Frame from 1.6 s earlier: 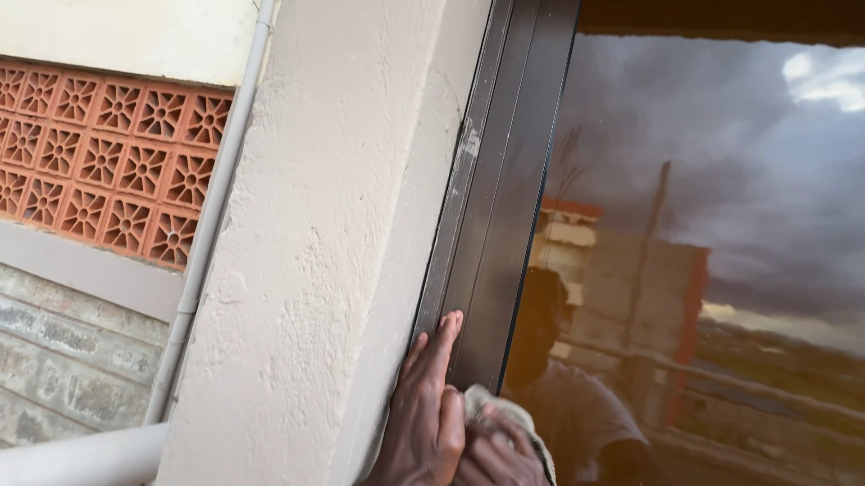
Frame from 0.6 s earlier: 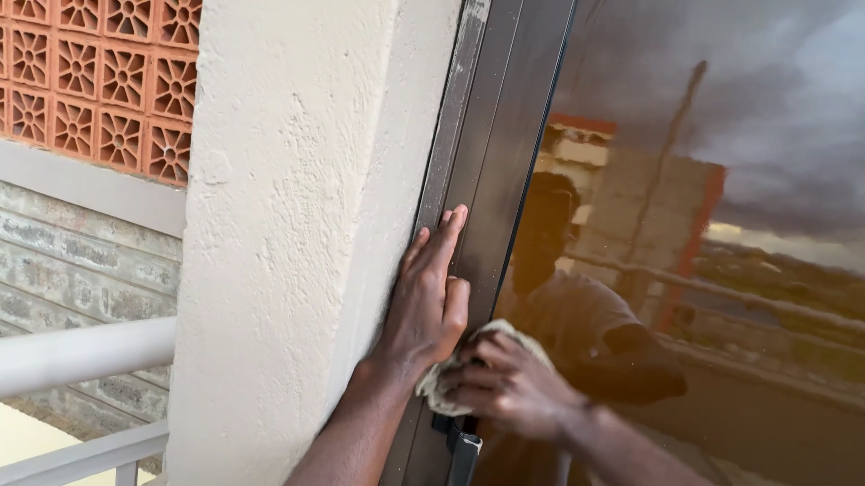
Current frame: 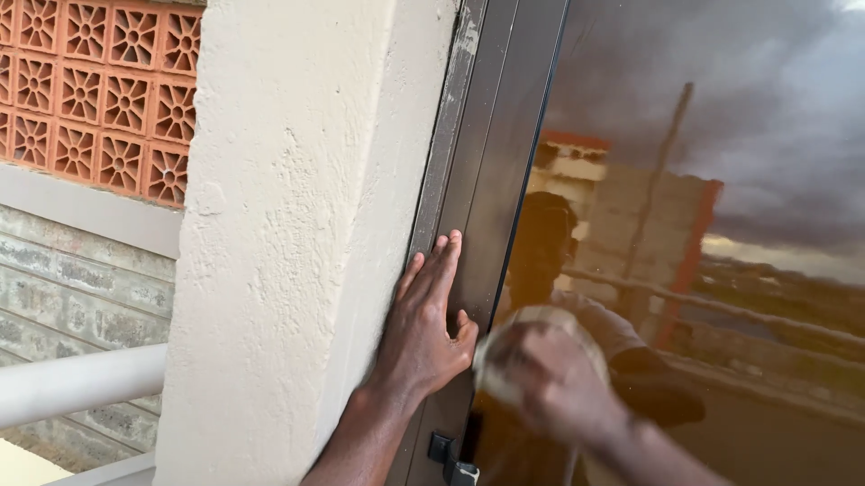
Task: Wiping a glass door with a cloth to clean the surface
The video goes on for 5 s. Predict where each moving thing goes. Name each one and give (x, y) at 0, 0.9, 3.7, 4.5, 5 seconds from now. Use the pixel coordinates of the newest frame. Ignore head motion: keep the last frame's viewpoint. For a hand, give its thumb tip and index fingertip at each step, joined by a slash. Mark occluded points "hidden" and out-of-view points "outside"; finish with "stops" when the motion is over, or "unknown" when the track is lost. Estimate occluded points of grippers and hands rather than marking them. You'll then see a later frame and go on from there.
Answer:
pale green cleaning cloth: (538, 351) (545, 348) hidden outside outside
left hand: (457, 320)/(456, 239) (448, 315)/(452, 239) (493, 335)/(526, 295) (488, 337)/(524, 301) (487, 342)/(523, 304)
right hand: (496, 369)/(496, 357) (510, 358)/(501, 339) unknown

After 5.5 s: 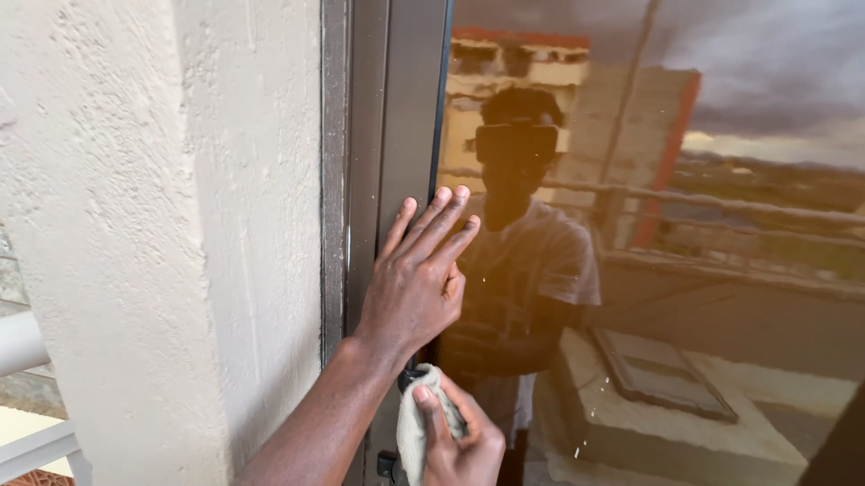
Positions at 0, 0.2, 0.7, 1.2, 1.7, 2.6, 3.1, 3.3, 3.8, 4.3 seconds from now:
pale green cleaning cloth: (426, 421) (418, 447) (411, 447) (421, 422) (418, 481) (419, 447) outside (502, 352) (472, 431) outside
left hand: (444, 265)/(479, 215) (443, 264)/(480, 215) (447, 274)/(483, 217) (451, 286)/(485, 226) (451, 288)/(487, 225) (479, 291)/(480, 230) (479, 304)/(487, 249) (471, 345)/(476, 305) (419, 352)/(424, 358) (423, 347)/(440, 343)
right hand: (418, 388)/(434, 370) (414, 421)/(425, 410) (404, 419)/(435, 400) (416, 401)/(442, 384) (412, 453)/(433, 432) (410, 419)/(430, 403) outside/(467, 473) (486, 346)/(514, 327) (428, 460)/(417, 447) outside

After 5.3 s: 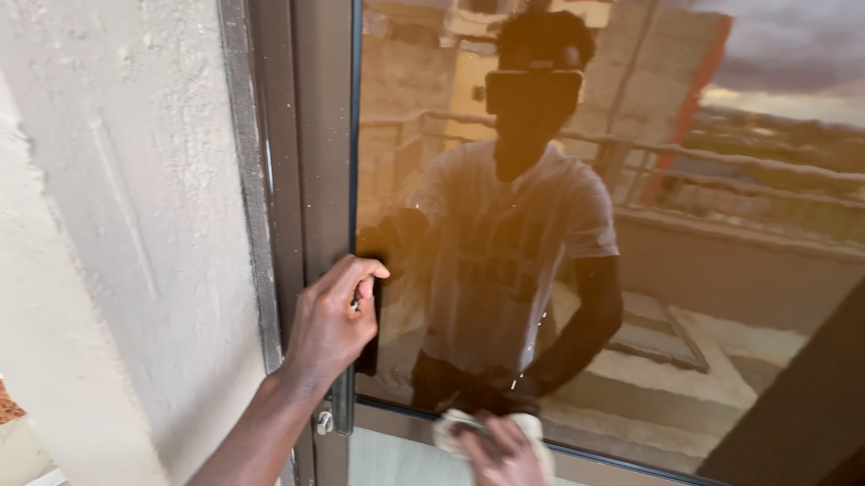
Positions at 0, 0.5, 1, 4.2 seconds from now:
pale green cleaning cloth: (492, 439) (601, 473) (615, 483) (840, 278)
left hand: (355, 288)/(383, 278) (387, 298)/(424, 291) (540, 381)/(550, 342) (593, 228)/(600, 177)
right hand: (470, 438)/(460, 432) (574, 474)/(558, 459) outside/(600, 470) (811, 275)/(858, 247)

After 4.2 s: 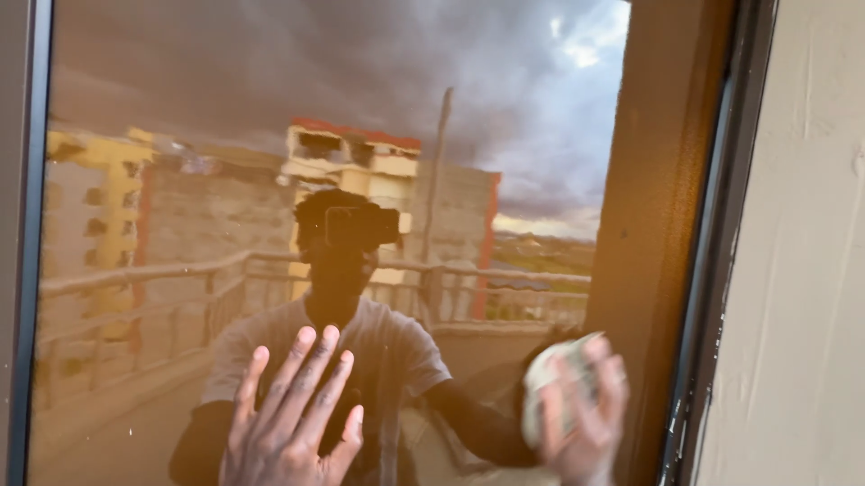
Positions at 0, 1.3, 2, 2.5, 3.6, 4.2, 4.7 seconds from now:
pale green cleaning cloth: (561, 389) (491, 284) (633, 266) (390, 369) (422, 243) (532, 236) (597, 192)
left hand: (358, 403)/(350, 353) (350, 449)/(337, 372) (331, 429)/(327, 367) (327, 418)/(316, 348) (235, 396)/(176, 317) (133, 300)/(61, 205) (172, 295)/(101, 208)
right hand: (546, 390)/(561, 362) (498, 248)/(486, 215) (641, 249)/(654, 224) (325, 406)/(340, 379) (372, 238)/(396, 176) (518, 246)/(506, 219) (593, 155)/(604, 141)

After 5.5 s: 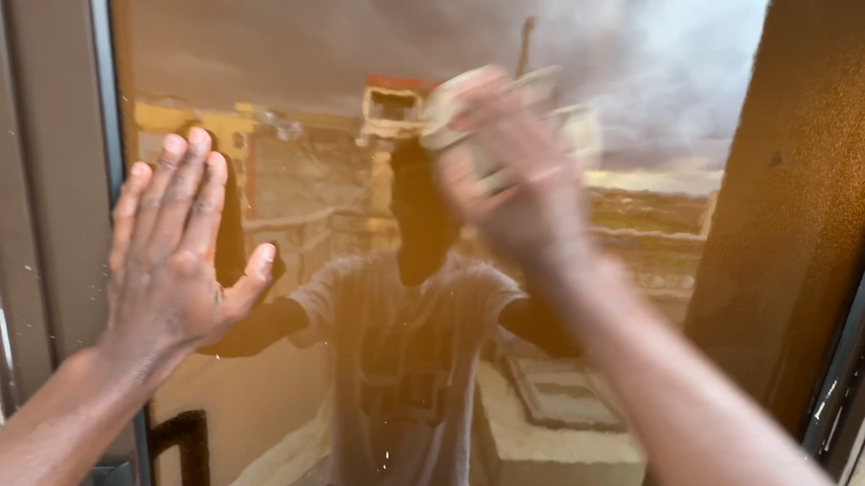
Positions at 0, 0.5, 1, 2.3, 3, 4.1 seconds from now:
pale green cleaning cloth: (503, 131) (476, 103) (449, 76) (516, 204) (647, 356) (692, 281)
left hand: (267, 250)/(216, 156) (289, 254)/(245, 163) (284, 255)/(243, 173) (296, 262)/(258, 174) (255, 249)/(252, 186) (448, 254)/(441, 208)

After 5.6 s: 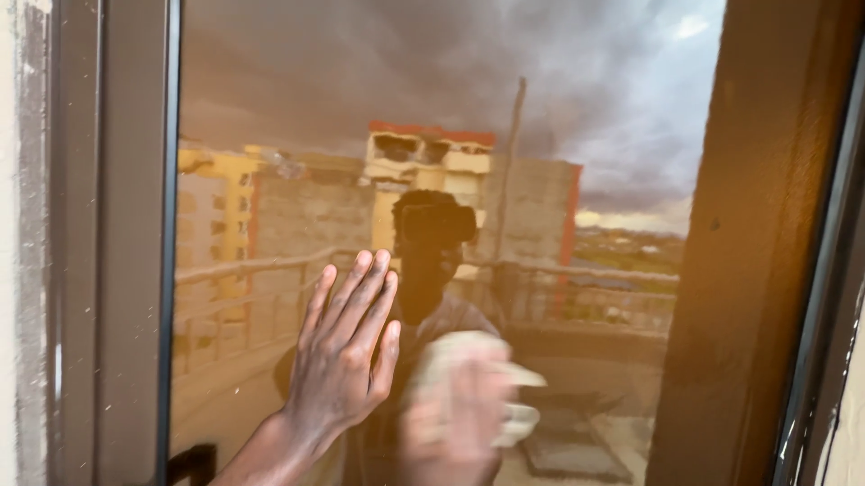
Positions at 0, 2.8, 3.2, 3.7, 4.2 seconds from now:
pale green cleaning cloth: (470, 389) (430, 252) (516, 296) (570, 323) (648, 234)
left hand: (397, 328)/(396, 275) (442, 285)/(422, 223) (481, 313)/(477, 260) (455, 322)/(440, 240) (342, 237)/(312, 172)
right hand: (443, 402)/(468, 373) (696, 253)/(673, 246) (469, 298)/(482, 253) (549, 325)/(546, 295) (658, 183)/(679, 174)

